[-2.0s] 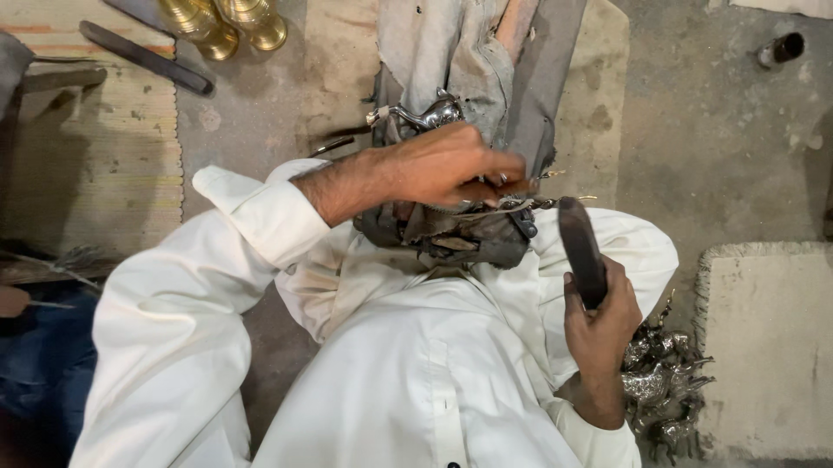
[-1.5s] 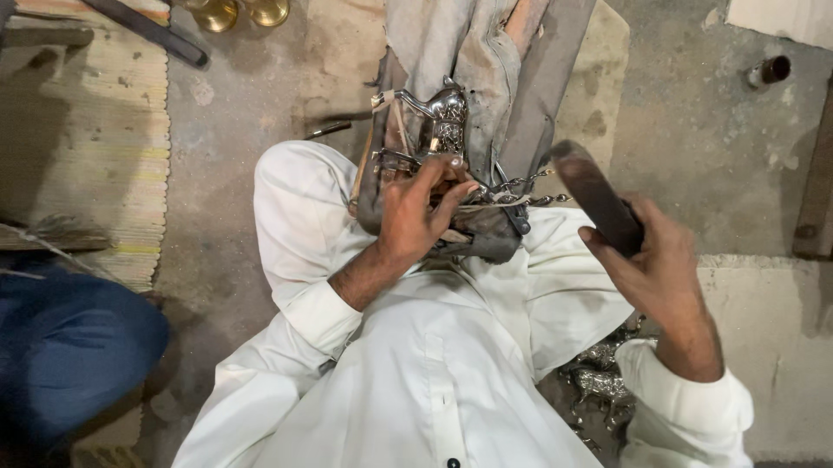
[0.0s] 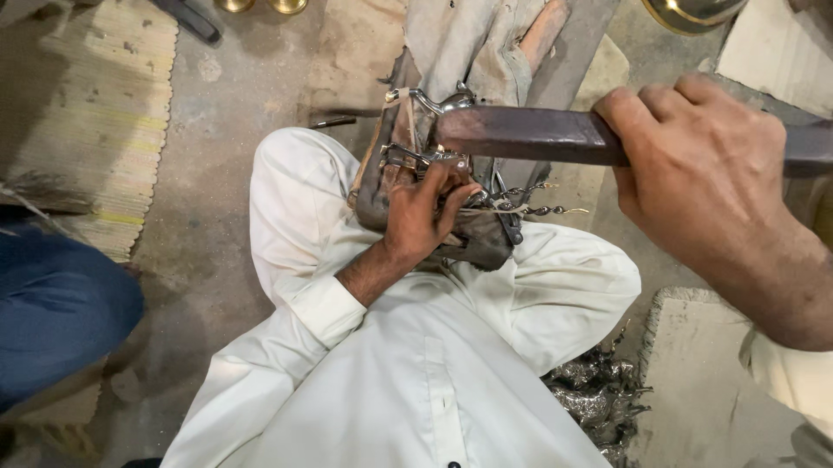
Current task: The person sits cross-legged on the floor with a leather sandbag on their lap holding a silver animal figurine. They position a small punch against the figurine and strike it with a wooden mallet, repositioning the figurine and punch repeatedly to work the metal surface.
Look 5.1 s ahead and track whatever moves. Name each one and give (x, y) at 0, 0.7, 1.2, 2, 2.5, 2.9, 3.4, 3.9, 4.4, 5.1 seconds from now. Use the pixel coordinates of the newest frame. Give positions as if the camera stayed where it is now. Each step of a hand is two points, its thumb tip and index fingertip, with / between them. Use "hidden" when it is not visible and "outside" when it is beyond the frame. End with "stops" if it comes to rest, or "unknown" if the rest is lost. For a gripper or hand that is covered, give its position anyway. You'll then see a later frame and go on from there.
dark wooden mallet stick: (638, 139) (633, 166) (598, 282) (638, 230) (592, 141) (601, 136) (591, 148) (633, 148) (591, 163) (611, 88)
small brown punch: (452, 172) (372, 159) (359, 162) (439, 130) (509, 138) (514, 141) (514, 139) (515, 139) (516, 139) (487, 129)
left hand: (472, 186)/(455, 174) (398, 165)/(380, 144) (375, 180)/(366, 154) (452, 153)/(445, 123) (500, 162)/(515, 123) (501, 166)/(513, 131) (499, 165)/(514, 131) (500, 166)/(517, 131) (501, 162)/(518, 130) (489, 152)/(481, 120)
right hand: (627, 141)/(615, 125) (637, 203)/(658, 172) (570, 277)/(576, 280) (608, 241)/(612, 225) (573, 176)/(582, 166) (583, 157)/(598, 147) (581, 169)/(598, 161) (579, 169)/(596, 164) (589, 177)/(604, 166) (588, 125)/(611, 114)

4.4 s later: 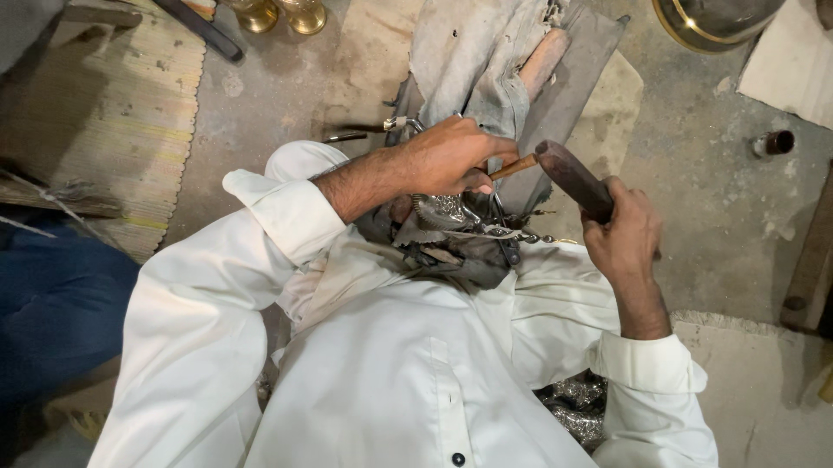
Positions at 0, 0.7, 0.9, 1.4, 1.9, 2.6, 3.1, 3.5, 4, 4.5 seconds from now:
dark wooden mallet stick: (588, 191) (603, 122) (593, 141) (616, 124) (604, 160) (597, 167) (590, 156) (591, 173) (599, 157) (630, 150)
small brown punch: (508, 170) (478, 160) (480, 161) (482, 160) (483, 160) (486, 164) (488, 168) stops
left hand: (492, 191)/(510, 161) (479, 182)/(472, 152) (479, 182)/(471, 155) (481, 181)/(475, 152) (478, 180)/(476, 151) (480, 185)/(486, 152) (476, 189)/(483, 160) (478, 189)/(486, 158) (479, 191)/(493, 159) (480, 192)/(494, 162)
right hand: (585, 204)/(601, 195) (581, 156)/(604, 147) (600, 161)/(604, 150) (601, 157)/(618, 141) (599, 160)/(618, 147) (595, 174)/(606, 164) (588, 177)/(603, 171) (594, 178)/(605, 171) (588, 178)/(603, 173) (591, 180)/(610, 177)

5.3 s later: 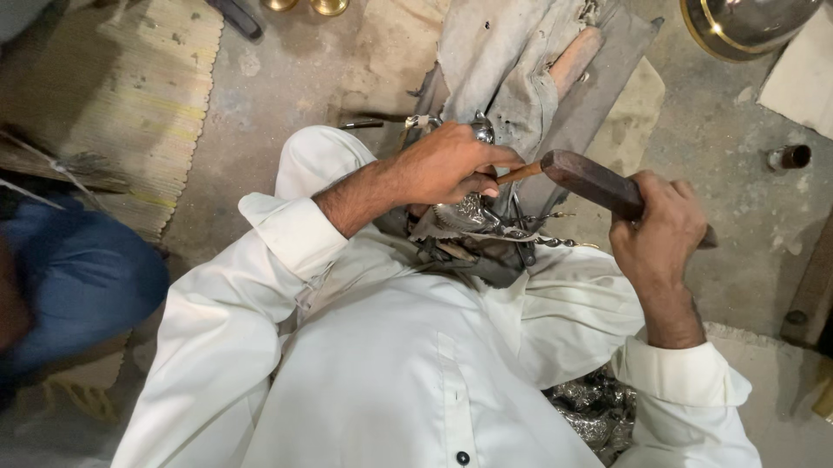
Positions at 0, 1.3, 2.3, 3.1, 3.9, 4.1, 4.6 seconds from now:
dark wooden mallet stick: (617, 194) (621, 174) (612, 196) (684, 173) (628, 186) (617, 185) (615, 213)
small brown punch: (512, 177) (495, 175) (496, 178) (498, 181) (481, 158) (489, 187) (488, 192)
left hand: (497, 193)/(521, 165) (480, 195)/(494, 167) (478, 198)/(502, 168) (478, 201)/(508, 171) (471, 181)/(484, 148) (478, 206)/(497, 173) (478, 207)/(493, 179)
right hand: (616, 197)/(635, 191) (619, 197)/(627, 183) (615, 202)/(622, 190) (617, 192)/(635, 191) (604, 203)/(624, 199) (594, 210)/(613, 199) (628, 220)/(624, 202)

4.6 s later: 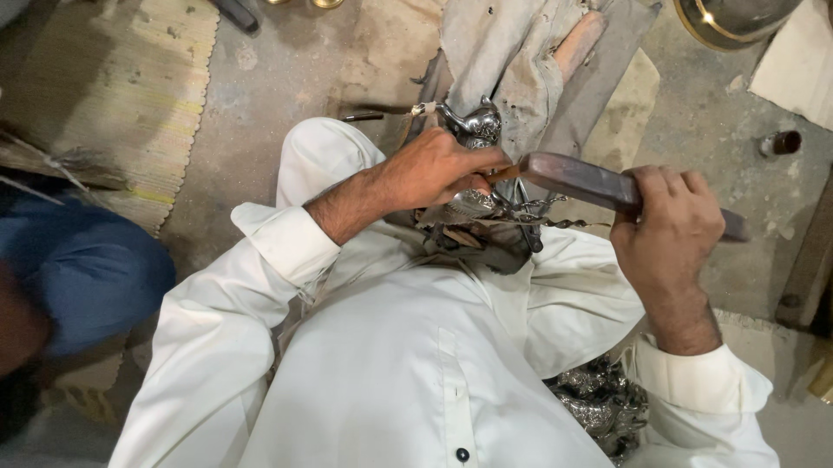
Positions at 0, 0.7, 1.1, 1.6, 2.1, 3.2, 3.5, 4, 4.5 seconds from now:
dark wooden mallet stick: (625, 194) (628, 189) (630, 200) (651, 170) (627, 173) (619, 155) (656, 132) (654, 108) (683, 127)
small brown punch: (498, 175) (501, 176) (501, 178) (496, 168) (502, 169) (492, 155) stops
left hand: (488, 191)/(504, 162) (487, 189)/(507, 164) (478, 186)/(509, 162) (490, 187)/(505, 158) (491, 188)/(507, 155) (496, 170)/(487, 141) stops
right hand: (637, 200)/(633, 182) (642, 201)/(644, 189) (641, 207)/(644, 190) (633, 186)/(655, 180) (637, 190)/(640, 180) (615, 167)/(625, 148) (639, 136)/(641, 114) (660, 131)/(661, 107) (660, 123)/(670, 109)

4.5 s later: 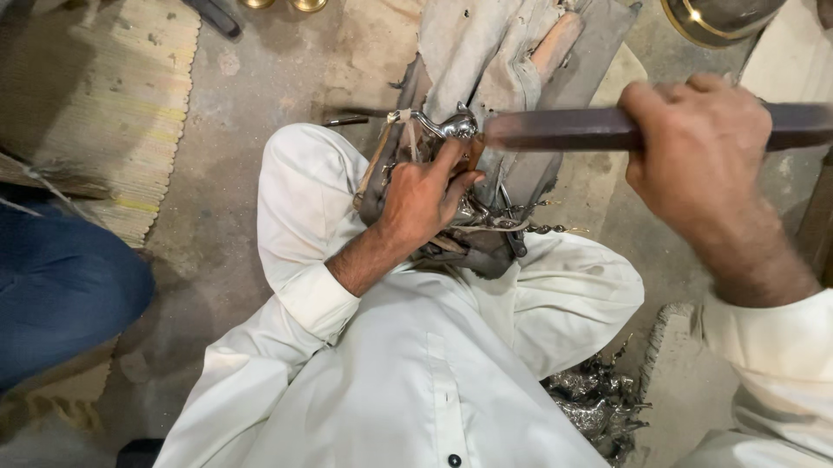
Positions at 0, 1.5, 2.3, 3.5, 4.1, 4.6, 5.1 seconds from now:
dark wooden mallet stick: (657, 129) (588, 134) (628, 86) (621, 87) (606, 90) (623, 78) (611, 70)
small brown punch: (472, 156) (437, 154) (435, 156) (421, 146) (437, 143) stops
left hand: (476, 173)/(463, 143) (455, 173)/(432, 144) (455, 170)/(431, 147) (446, 167)/(424, 136) (453, 166)/(433, 126) stops
right hand: (635, 125)/(644, 110) (576, 143)/(578, 115) (601, 82)/(585, 56) (599, 102)/(582, 75) (592, 99)/(581, 66) (600, 93)/(577, 60) (593, 85)/(579, 50)

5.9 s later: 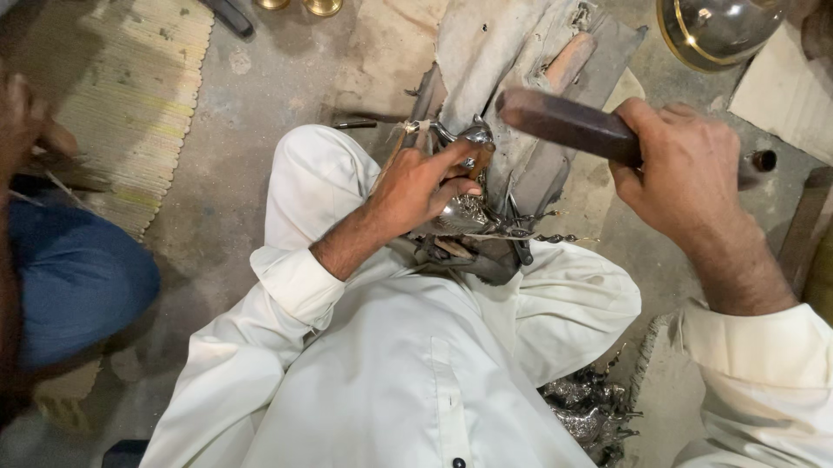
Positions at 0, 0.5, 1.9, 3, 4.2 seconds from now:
dark wooden mallet stick: (618, 137) (641, 150) (616, 162) (634, 144) (643, 151)
small brown punch: (478, 166) (479, 165) (450, 183) (455, 180) (442, 179)
left hand: (478, 189)/(476, 147) (478, 188)/(474, 152) (466, 198)/(456, 171) (470, 193)/(450, 180) (460, 193)/(445, 168)
right hand: (617, 154)/(621, 132) (632, 156)/(632, 135) (609, 174)/(606, 147) (623, 140)/(620, 128) (638, 143)/(628, 136)

